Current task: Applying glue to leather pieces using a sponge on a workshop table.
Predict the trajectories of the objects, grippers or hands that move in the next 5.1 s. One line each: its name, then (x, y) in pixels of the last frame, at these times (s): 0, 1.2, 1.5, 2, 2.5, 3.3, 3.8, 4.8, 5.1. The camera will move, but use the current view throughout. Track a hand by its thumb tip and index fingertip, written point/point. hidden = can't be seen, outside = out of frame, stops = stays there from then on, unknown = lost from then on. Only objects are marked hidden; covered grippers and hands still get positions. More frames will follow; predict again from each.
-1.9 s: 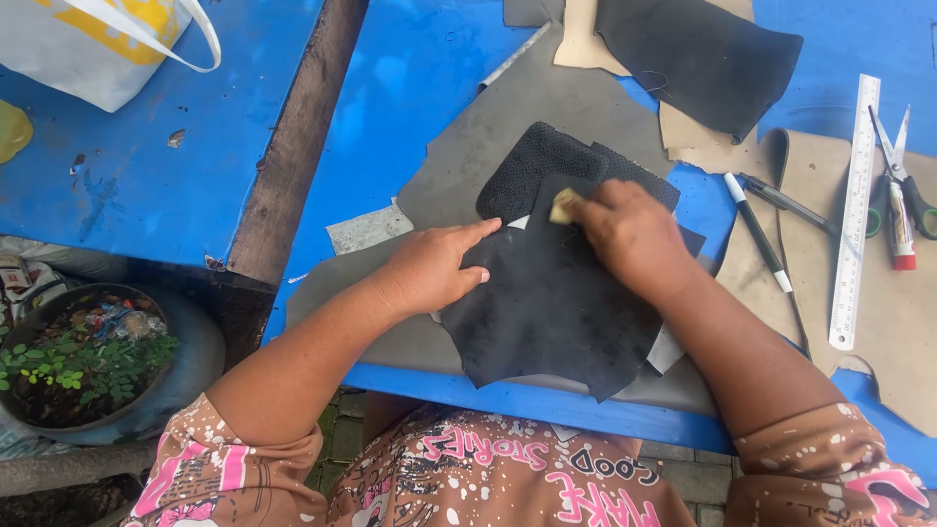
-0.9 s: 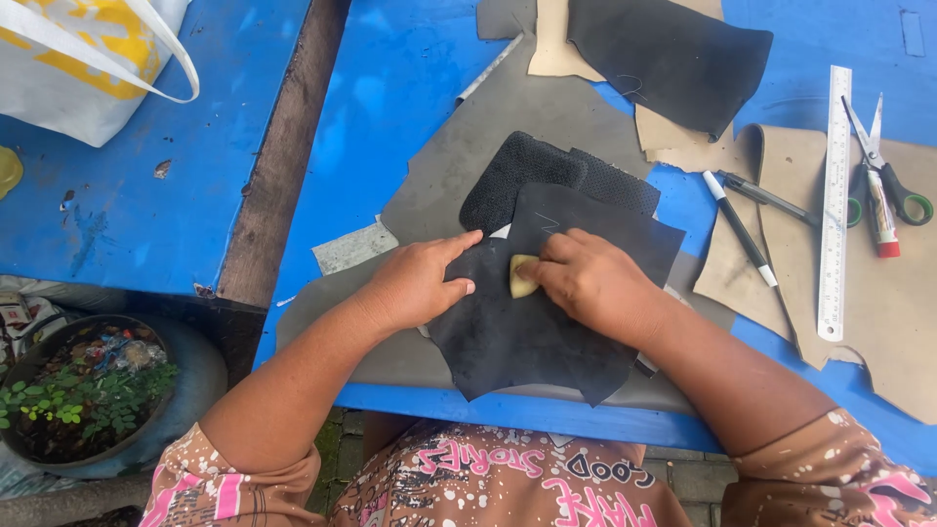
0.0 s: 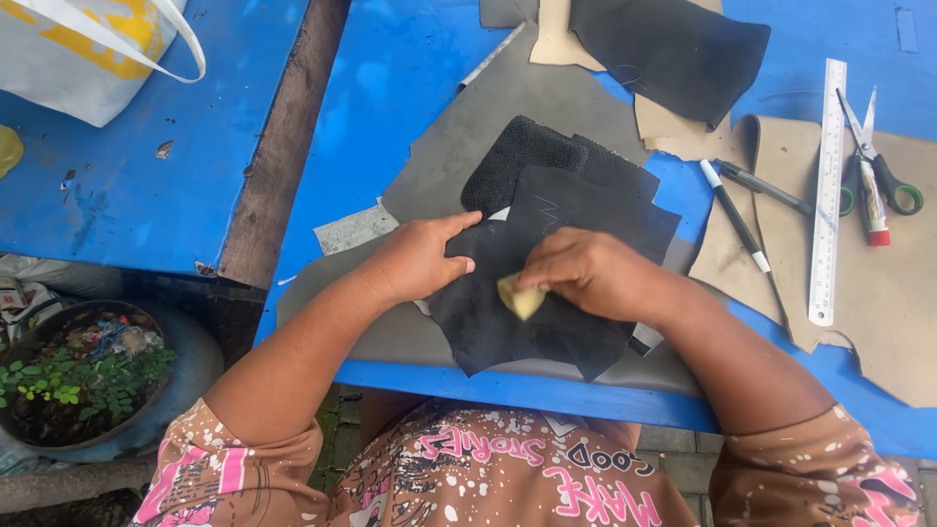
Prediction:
yellow sponge: (520, 296) (658, 178) (690, 157) (702, 128) (665, 148) (689, 148) (637, 161) (536, 154) (514, 192)
black leather cutout with zigzag mark and white backing: (542, 300) (460, 241) (577, 228) (581, 188) (578, 188) (521, 273) (531, 260) stops
left hand: (467, 267)/(476, 216) (369, 159)/(421, 192) (611, 174)/(694, 114) (525, 208)/(498, 136) (515, 193)/(499, 128) (444, 247)/(473, 169) (507, 300)/(509, 268) (507, 299)/(515, 264) (510, 297)/(517, 261)
right hand: (537, 284)/(512, 287) (685, 182)/(670, 170) (713, 173)/(708, 154) (728, 141)/(725, 125) (688, 162)/(684, 145) (707, 146)/(712, 122) (654, 166)/(661, 163) (554, 155)/(560, 160) (534, 200)/(533, 189)

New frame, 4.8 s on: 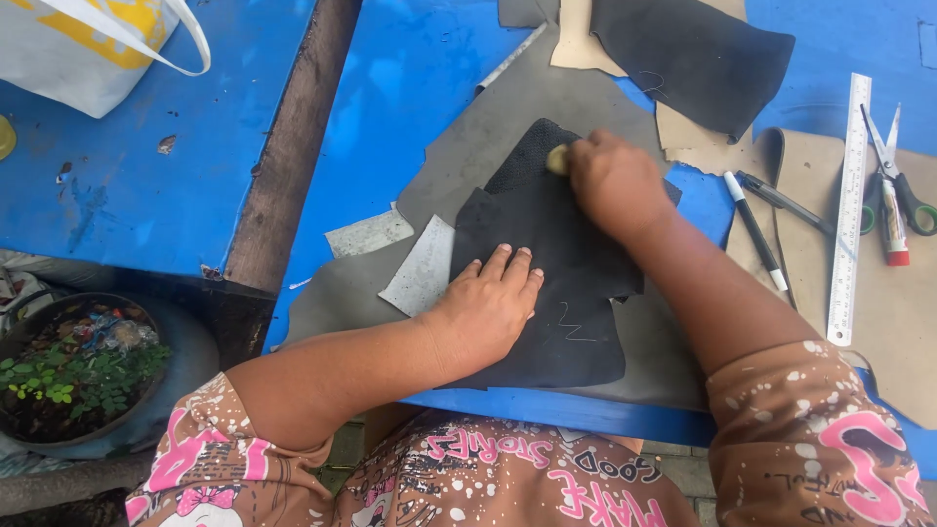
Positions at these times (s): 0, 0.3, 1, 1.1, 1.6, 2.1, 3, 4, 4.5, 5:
yellow sponge: (558, 160) (535, 199) (580, 220) (617, 177) (685, 191) (723, 197) (618, 274) (593, 298) (648, 180) (666, 161)
black leather cutout with zigzag mark and white backing: (542, 271) (542, 271) (542, 271) (542, 271) (529, 245) (616, 153) (458, 173) (424, 139) stops
rounded textured black leather piece: (527, 152) (527, 152) (527, 152) (527, 152) (527, 152) (527, 152) (527, 152) (575, 174) (558, 209) (516, 228)
left hand: (527, 310)/(536, 274) (530, 308)/(538, 271) (535, 307)/(540, 266) (535, 306)/(539, 268) (637, 314)/(634, 236) (556, 173)/(578, 159) (392, 132)/(386, 111) (553, 271)/(561, 226) (543, 281)/(526, 254) (570, 311)/(573, 268)
right hand: (576, 161)/(582, 167) (556, 208)/(556, 198) (598, 225)/(609, 230) (639, 179)/(645, 182) (684, 175)/(683, 164) (723, 144)/(722, 140) (649, 261)/(619, 258) (621, 302)/(600, 288) (669, 203)/(671, 179) (686, 170)/(694, 166)

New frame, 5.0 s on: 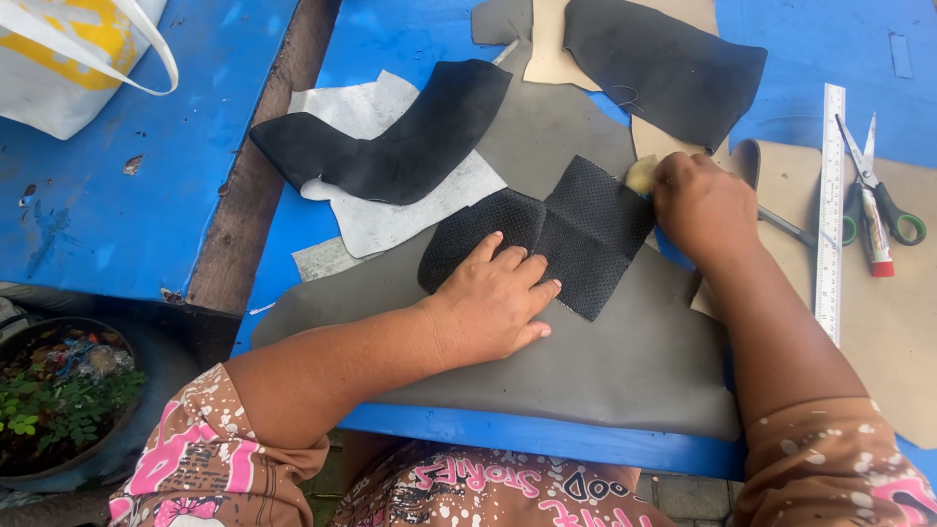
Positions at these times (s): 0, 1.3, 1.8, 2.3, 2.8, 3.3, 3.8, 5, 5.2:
yellow sponge: (641, 176) (549, 270) (762, 131) (725, 154) (535, 284) (537, 270) (549, 249) (775, 149) (565, 251)
rectangular textured black leather piece: (593, 237) (595, 285) (576, 235) (573, 236) (566, 275) (561, 293) (563, 284) (566, 178) (582, 287)
left hand: (546, 331)/(549, 287) (556, 324)/(556, 326) (532, 259)/(549, 228) (525, 239)/(538, 219) (502, 242)/(514, 206) (498, 244)/(518, 220) (508, 235)/(521, 208) (565, 268)/(587, 281) (587, 339)/(576, 335)
right hand: (662, 185)/(670, 180) (575, 276)/(569, 266) (778, 134)/(791, 129) (736, 158)/(771, 134) (563, 281)/(542, 285) (562, 258)/(545, 263) (578, 239)/(555, 236) (778, 156)/(809, 138) (592, 256)/(586, 245)

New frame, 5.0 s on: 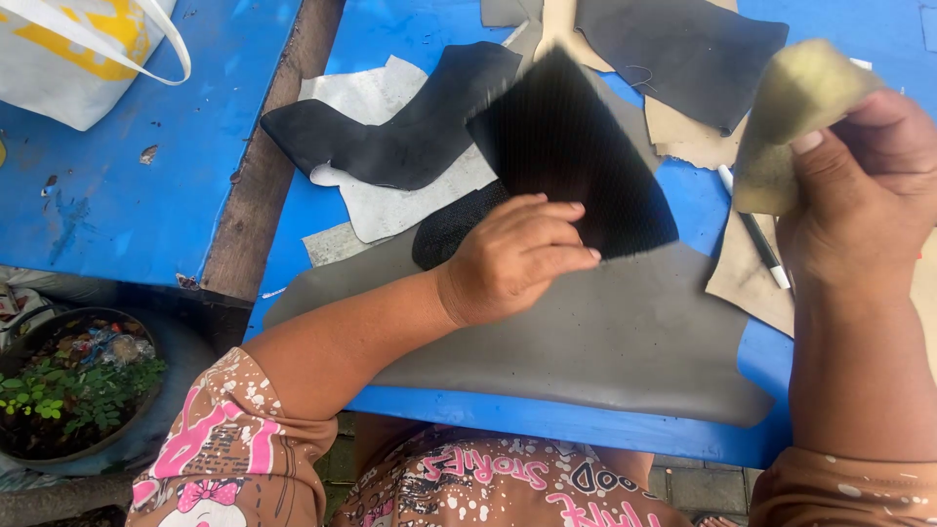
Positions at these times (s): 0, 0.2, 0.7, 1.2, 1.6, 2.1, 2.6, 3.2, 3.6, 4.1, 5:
yellow sponge: (791, 120) (573, 233) (607, 173) (599, 180) (636, 167) (532, 271) (516, 248) (620, 258) (649, 203) (673, 163) (631, 199)
rounded textured black leather piece: (451, 227) (451, 227) (451, 227) (494, 218) (523, 160) (531, 295) (527, 291) (573, 285) (587, 297) (648, 258) (569, 293)
rectangular textured black leather piece: (574, 158) (590, 270) (583, 270) (593, 239) stops
left hand: (572, 246)/(594, 259) (594, 320)/(583, 316) (556, 348)/(550, 340) (488, 300)/(480, 248) (516, 202)/(513, 185) (554, 399)/(545, 336) (557, 407)/(538, 342) (555, 366)/(559, 339) (557, 263)/(598, 234) (605, 185)/(616, 197) (540, 315)/(525, 326)
right hand: (794, 127)/(827, 108) (600, 237)/(594, 226) (633, 184)/(631, 173) (624, 187)/(621, 177) (649, 187)/(648, 148) (563, 282)/(556, 271) (545, 252)/(542, 249) (653, 250)/(629, 247) (691, 201)/(670, 201) (705, 185)/(698, 172) (653, 213)/(651, 192)

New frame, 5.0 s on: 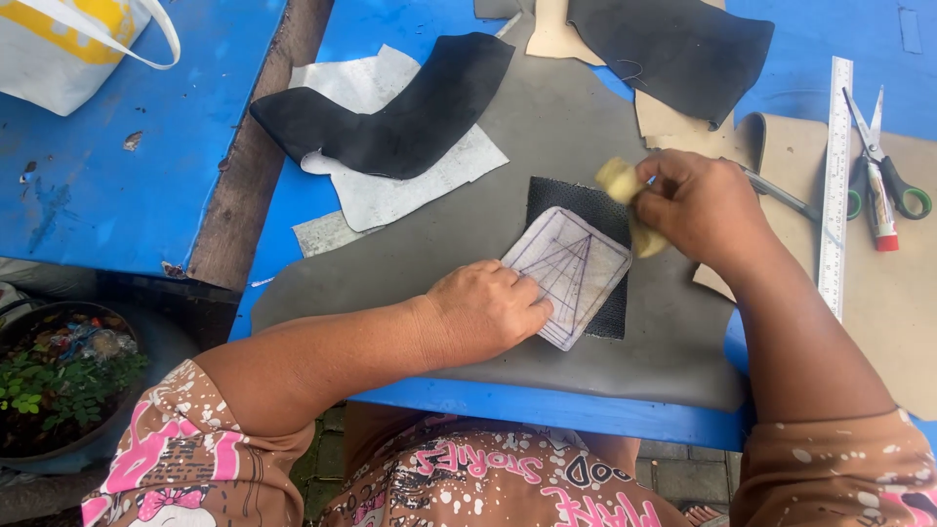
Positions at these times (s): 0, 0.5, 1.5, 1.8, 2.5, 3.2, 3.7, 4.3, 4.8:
yellow sponge: (624, 190) (646, 180) (647, 155) (569, 275) (620, 218) (627, 214) (732, 157) (596, 181) (588, 202)
rounded textured black leather piece: (567, 275) (539, 188) (383, 155) stops
rectangular textured black leather piece: (574, 205) (574, 205) (576, 256) (577, 245) (438, 162) stops
large smooth black leather panel: (674, 50) (674, 50) (674, 50) (674, 50) (674, 50) (679, 36) (651, 123) (547, 263) (552, 254)
left hand: (534, 304)/(519, 315) (492, 196)/(477, 210) (544, 309)/(536, 314) (541, 310)/(537, 315) (361, 112)/(383, 113) (581, 50)/(578, 37) (606, 156)/(642, 157) (504, 355)/(507, 360) (498, 357)/(506, 360)
right hand: (646, 204)/(643, 184) (676, 195)/(665, 179) (666, 168)/(673, 158) (590, 286)/(575, 279) (642, 226)/(629, 212) (647, 220)/(633, 205) (743, 151)/(750, 136) (616, 191)/(625, 192) (616, 211)/(613, 203)

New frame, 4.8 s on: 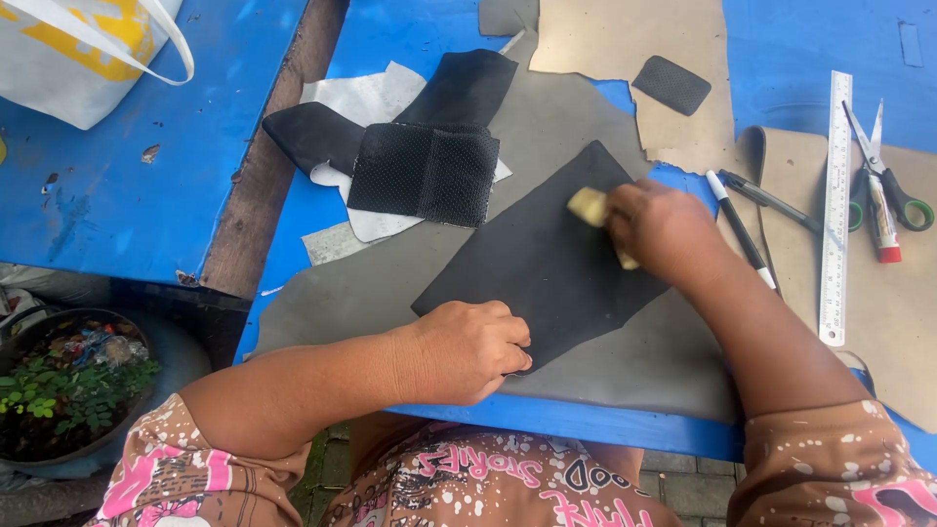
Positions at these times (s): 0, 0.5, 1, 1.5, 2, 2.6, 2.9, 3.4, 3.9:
yellow sponge: (591, 209) (474, 245) (531, 253) (629, 199) (646, 146) (587, 140) (603, 139) (663, 157) (700, 124)
large smooth black leather panel: (545, 261) (545, 261) (545, 261) (545, 261) (545, 261) (545, 261) (545, 261) (566, 283) (559, 290)
left hand: (502, 361)/(509, 364) (506, 361)/(514, 362) (503, 363)/(512, 363) (501, 362)/(525, 362) (504, 362)/(511, 363) (504, 359)/(511, 362) (510, 367)/(516, 358) (589, 255)/(611, 230) (614, 226)/(630, 208)
right hand: (619, 219)/(616, 211) (497, 243)/(509, 249) (557, 268)/(560, 260) (654, 220)/(655, 205) (676, 169)/(686, 163) (613, 154)/(618, 150) (633, 143)/(635, 151) (664, 150)/(649, 131) (717, 107)/(700, 94)

